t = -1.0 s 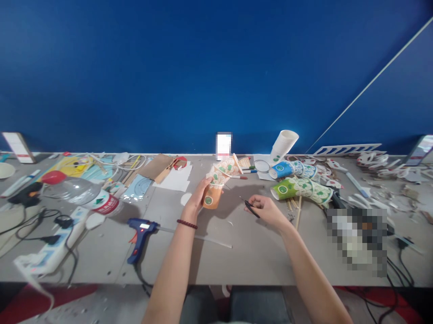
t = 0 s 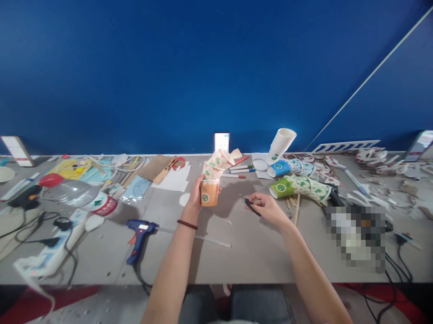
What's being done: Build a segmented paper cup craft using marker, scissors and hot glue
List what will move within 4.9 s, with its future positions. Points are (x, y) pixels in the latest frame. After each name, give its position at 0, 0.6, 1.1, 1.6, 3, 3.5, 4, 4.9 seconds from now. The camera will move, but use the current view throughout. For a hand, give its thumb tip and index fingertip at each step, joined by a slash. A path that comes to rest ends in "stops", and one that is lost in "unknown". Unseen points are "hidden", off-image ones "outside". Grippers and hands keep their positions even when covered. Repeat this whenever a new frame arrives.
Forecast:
left hand: (205, 173)/(215, 179) (208, 174)/(220, 183) stops

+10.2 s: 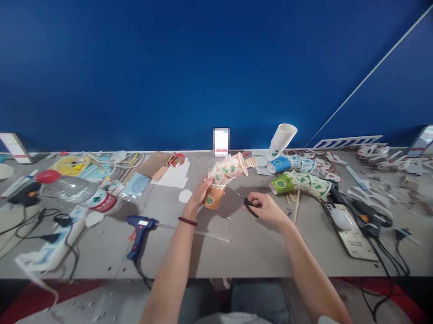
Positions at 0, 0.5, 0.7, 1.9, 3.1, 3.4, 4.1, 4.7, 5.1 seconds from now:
left hand: (215, 177)/(219, 179) (216, 175)/(221, 180) (216, 177)/(219, 176) (207, 181)/(209, 168) (222, 185)/(210, 163) (222, 187)/(208, 167) (223, 187)/(210, 170) (216, 183)/(202, 163) (215, 179)/(218, 177)
right hand: (241, 208)/(253, 209) (241, 205)/(251, 207) (241, 206)/(251, 207) (244, 203)/(247, 204) (243, 202)/(246, 202) (242, 203)/(244, 203) (241, 206)/(244, 205) stops

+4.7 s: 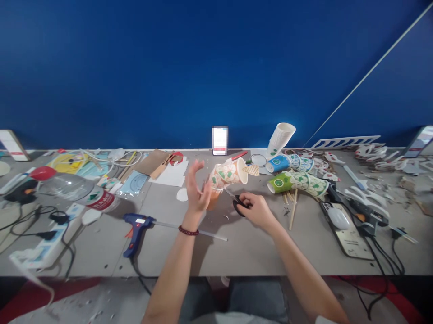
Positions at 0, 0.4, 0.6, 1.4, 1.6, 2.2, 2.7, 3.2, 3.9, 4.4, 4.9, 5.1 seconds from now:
orange segmented paper cup craft: (223, 178) (220, 179) (220, 179) (196, 170) (200, 170) (204, 171) (202, 170) (203, 171) stops
black-handled scissors: (237, 201) (235, 200) (235, 200) (242, 191) (241, 192) (239, 195) (232, 197) stops
thin wooden stick: (294, 209) (294, 209) (294, 209) (294, 209) (294, 209) (294, 209) (294, 209) (301, 190) (313, 197) (315, 199) (360, 226) (360, 227)
green segmented paper cup craft: (298, 182) (298, 182) (298, 182) (298, 182) (298, 182) (298, 182) (298, 182) (300, 183) (311, 175) (322, 176) (309, 178) (311, 180)
left hand: (213, 182)/(199, 161) (213, 178)/(215, 176) (214, 180)/(215, 176) (186, 168)/(199, 168) (191, 170)/(205, 170) (195, 172)/(208, 171) stops
right hand: (235, 205)/(241, 208) (235, 204)/(239, 205) (235, 203)/(238, 205) (244, 194)/(247, 198) (244, 197)/(247, 199) (244, 197)/(245, 196) (293, 193)/(296, 198) (304, 194)/(302, 196) (312, 185)/(319, 198) (323, 189)/(322, 186) (313, 183)/(319, 195) (318, 180)/(322, 191)

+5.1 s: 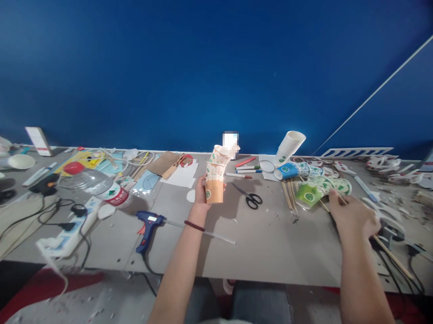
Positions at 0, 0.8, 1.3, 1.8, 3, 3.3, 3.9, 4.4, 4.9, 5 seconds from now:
thin wooden stick: (375, 238) (273, 186) (274, 186) (275, 185) (251, 179) (241, 178) (239, 178) stops
left hand: (207, 174)/(219, 175) (206, 173)/(216, 173) (209, 174)/(219, 175) (210, 173)/(218, 175) (208, 172)/(213, 173) (214, 175)/(217, 174) (213, 173)/(213, 172) (219, 176)/(215, 173) stops
right hand: (329, 189)/(333, 200) (240, 182)/(237, 183) (243, 182)/(240, 184) (242, 180)/(239, 186) (248, 180)/(247, 180) (245, 181)/(245, 185) (243, 180)/(242, 183) stops

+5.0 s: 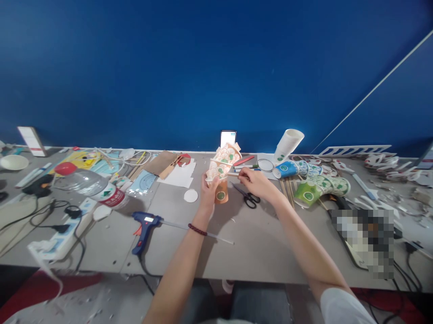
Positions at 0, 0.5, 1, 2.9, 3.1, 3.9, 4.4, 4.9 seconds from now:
orange segmented paper cup craft: (221, 172) (213, 171) (214, 171) (316, 169) stops
thin wooden stick: (235, 175) (243, 171) (243, 173) (333, 198) stops
blue hot glue gun: (147, 225) (147, 225) (147, 225) (147, 225) (147, 225) (145, 227) (126, 233) (124, 233)
left hand: (219, 176)/(212, 172) (203, 171)/(209, 170) (203, 171)/(208, 169) (236, 186)/(236, 179) (235, 196)/(234, 185) (143, 245)/(140, 241) (129, 248)/(123, 244) (126, 248)/(120, 244)
right hand: (241, 177)/(239, 180) (263, 172)/(257, 166) (261, 174)/(258, 177) unknown

